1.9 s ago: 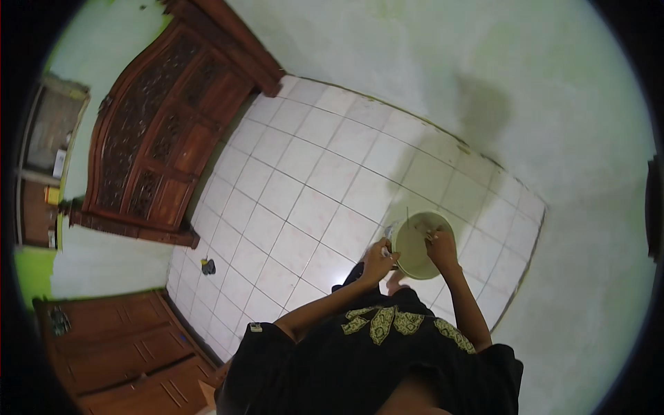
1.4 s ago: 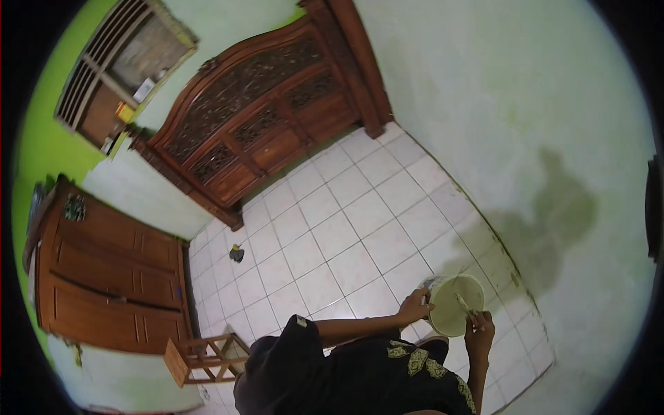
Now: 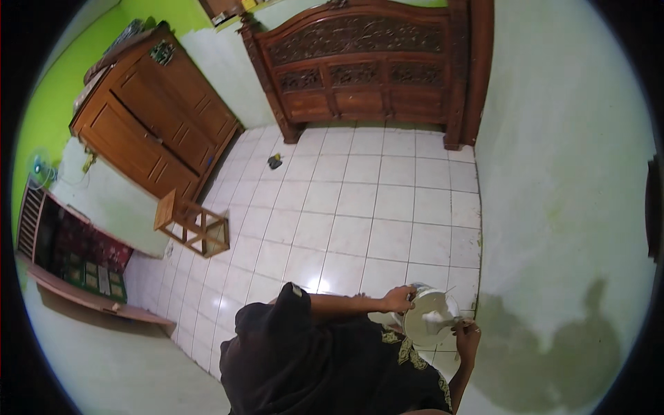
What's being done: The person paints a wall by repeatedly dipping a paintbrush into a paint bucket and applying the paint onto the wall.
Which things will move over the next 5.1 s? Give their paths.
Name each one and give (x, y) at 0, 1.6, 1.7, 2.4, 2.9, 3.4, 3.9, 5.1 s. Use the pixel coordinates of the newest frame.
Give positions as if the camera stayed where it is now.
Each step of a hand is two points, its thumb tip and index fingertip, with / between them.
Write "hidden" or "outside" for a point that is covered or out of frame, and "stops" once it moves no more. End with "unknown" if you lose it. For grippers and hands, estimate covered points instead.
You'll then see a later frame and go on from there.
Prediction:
white paint bucket: (427, 315) (453, 294) stops
paintbrush: (444, 322) (466, 305) (470, 303) (461, 299) (460, 297) (463, 303) (517, 322) (559, 360)
left hand: (412, 306)/(409, 300) (444, 279)/(447, 274) (447, 274)/(447, 269) (456, 284)/(457, 280) (456, 282)/(457, 280) (456, 281)/(456, 277) (457, 279)/(463, 271) (456, 276)/(461, 269)
right hand: (459, 321)/(460, 323) (470, 304)/(465, 306) (481, 308)/(475, 307) (464, 302)/(464, 302) (457, 303)/(457, 303) (465, 308)/(466, 308) (508, 343)/(514, 341) (555, 361)/(559, 357)

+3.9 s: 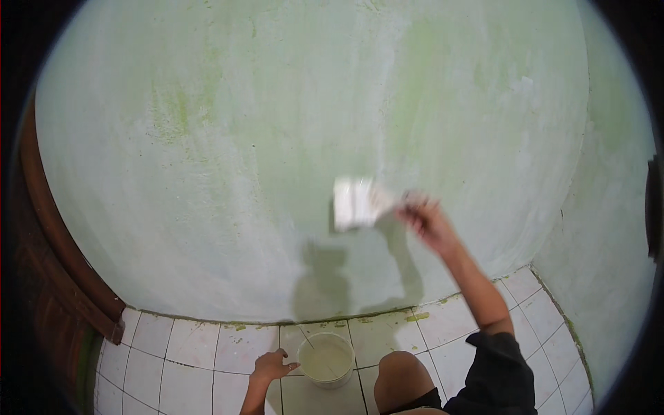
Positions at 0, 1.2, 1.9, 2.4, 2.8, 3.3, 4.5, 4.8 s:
paintbrush: (371, 203) (437, 34) (483, 27) (433, 182) (458, 50) (474, 96) (479, 149) (492, 33)
left hand: (301, 365)/(285, 357) (296, 367)/(281, 359) (293, 366)/(279, 358) (289, 365)/(275, 358) stops
right hand: (417, 204)/(409, 195) (440, 44)/(433, 38) (485, 37)/(477, 26) (455, 183)/(452, 182) (466, 65)/(462, 57) (495, 104)/(487, 95) (503, 140)/(499, 138) (499, 46)/(496, 40)

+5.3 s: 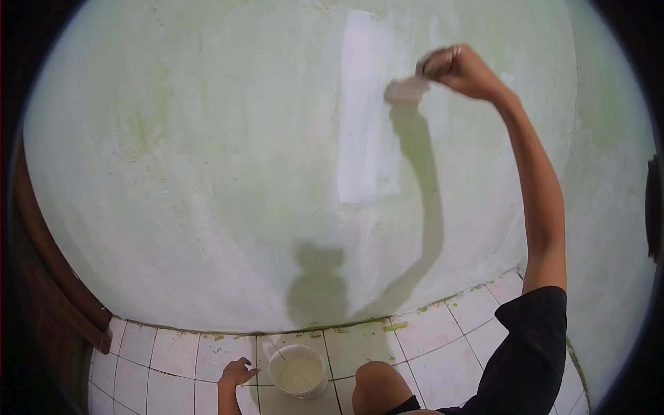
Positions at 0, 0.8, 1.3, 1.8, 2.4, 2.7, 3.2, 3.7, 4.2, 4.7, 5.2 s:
paintbrush: (412, 86) (383, 42) (355, 147) (326, 13) outside (306, 101) (332, 20) (337, 109) (341, 196) (327, 101) (330, 111)
right hand: (434, 77)/(436, 76) (409, 28)/(408, 29) (386, 128)/(379, 127) (353, 24)/(344, 17) outside (335, 85)/(326, 85) (358, 40)/(347, 33) outside (371, 188)/(362, 189) (344, 141)/(333, 131) (357, 127)/(346, 114)

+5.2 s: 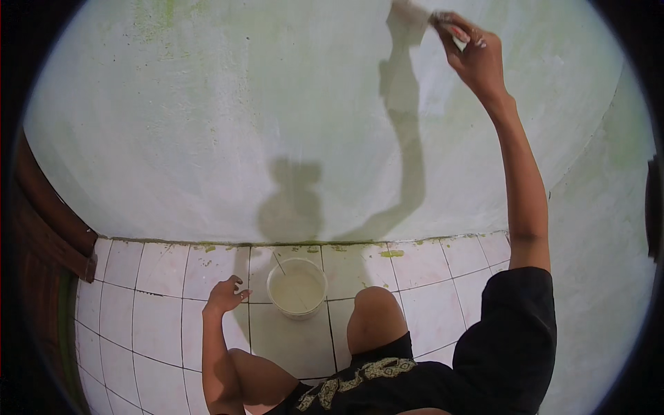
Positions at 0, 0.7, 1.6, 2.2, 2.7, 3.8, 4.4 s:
paintbrush: (419, 16) (467, 44) (457, 80) (411, 89) (391, 124) (404, 134) (479, 12)
right hand: (442, 39)/(436, 24) (490, 74)/(483, 63) (460, 125)/(457, 113) (414, 136)/(410, 123) (414, 140)/(407, 128) (410, 180)/(405, 167) (488, 26)/(484, 17)

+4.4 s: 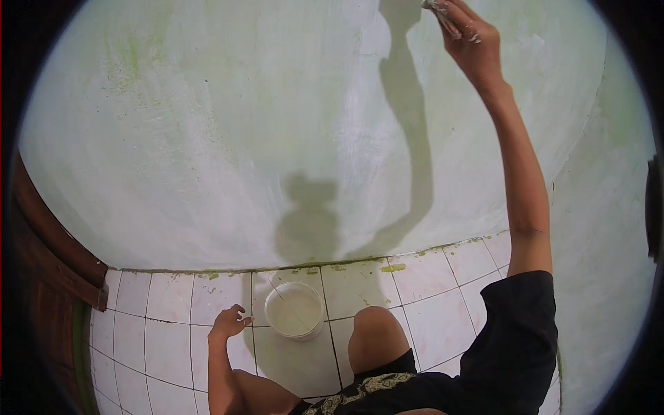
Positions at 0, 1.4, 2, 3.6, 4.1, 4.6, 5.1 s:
paintbrush: (428, 5) (388, 72) (352, 120) (306, 262) (244, 230) (151, 100) (129, 26)
left hand: (255, 319)/(243, 311) (257, 317)/(245, 309) (253, 317)/(241, 309) (230, 290)/(217, 283) (245, 299)/(230, 296) (266, 302)/(254, 296) (269, 298)/(256, 292)
right hand: (442, 19)/(435, 9) (423, 65)/(416, 63) (371, 162)/(358, 150) (325, 227)/(320, 236) (264, 211)/(266, 210) (165, 101)/(157, 97) (144, 38)/(135, 40)

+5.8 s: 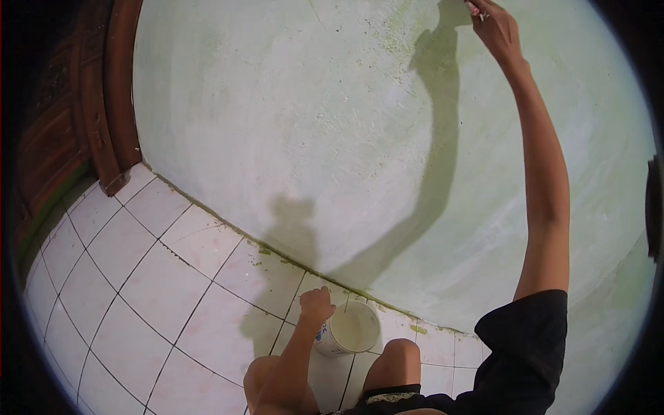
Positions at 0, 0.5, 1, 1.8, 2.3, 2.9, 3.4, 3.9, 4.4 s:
paintbrush: (469, 4) (418, 56) (383, 79) (386, 82) (415, 27) (421, 25) (426, 23) (377, 275) (346, 339)
left hand: (334, 308)/(323, 296) (342, 311)/(331, 300) (345, 308)/(331, 295) (341, 309)/(329, 298) (344, 309)/(332, 297) (341, 307)/(329, 296) (339, 311)/(328, 300) (323, 295)/(314, 287) (328, 321)/(325, 318)
right hand: (471, 11)/(467, 1) (428, 49)/(424, 46) (386, 105)/(377, 97) (404, 85)/(392, 83) (415, 49)/(403, 41) outside (437, 19)/(426, 12) (397, 261)/(393, 262) (354, 338)/(348, 337)

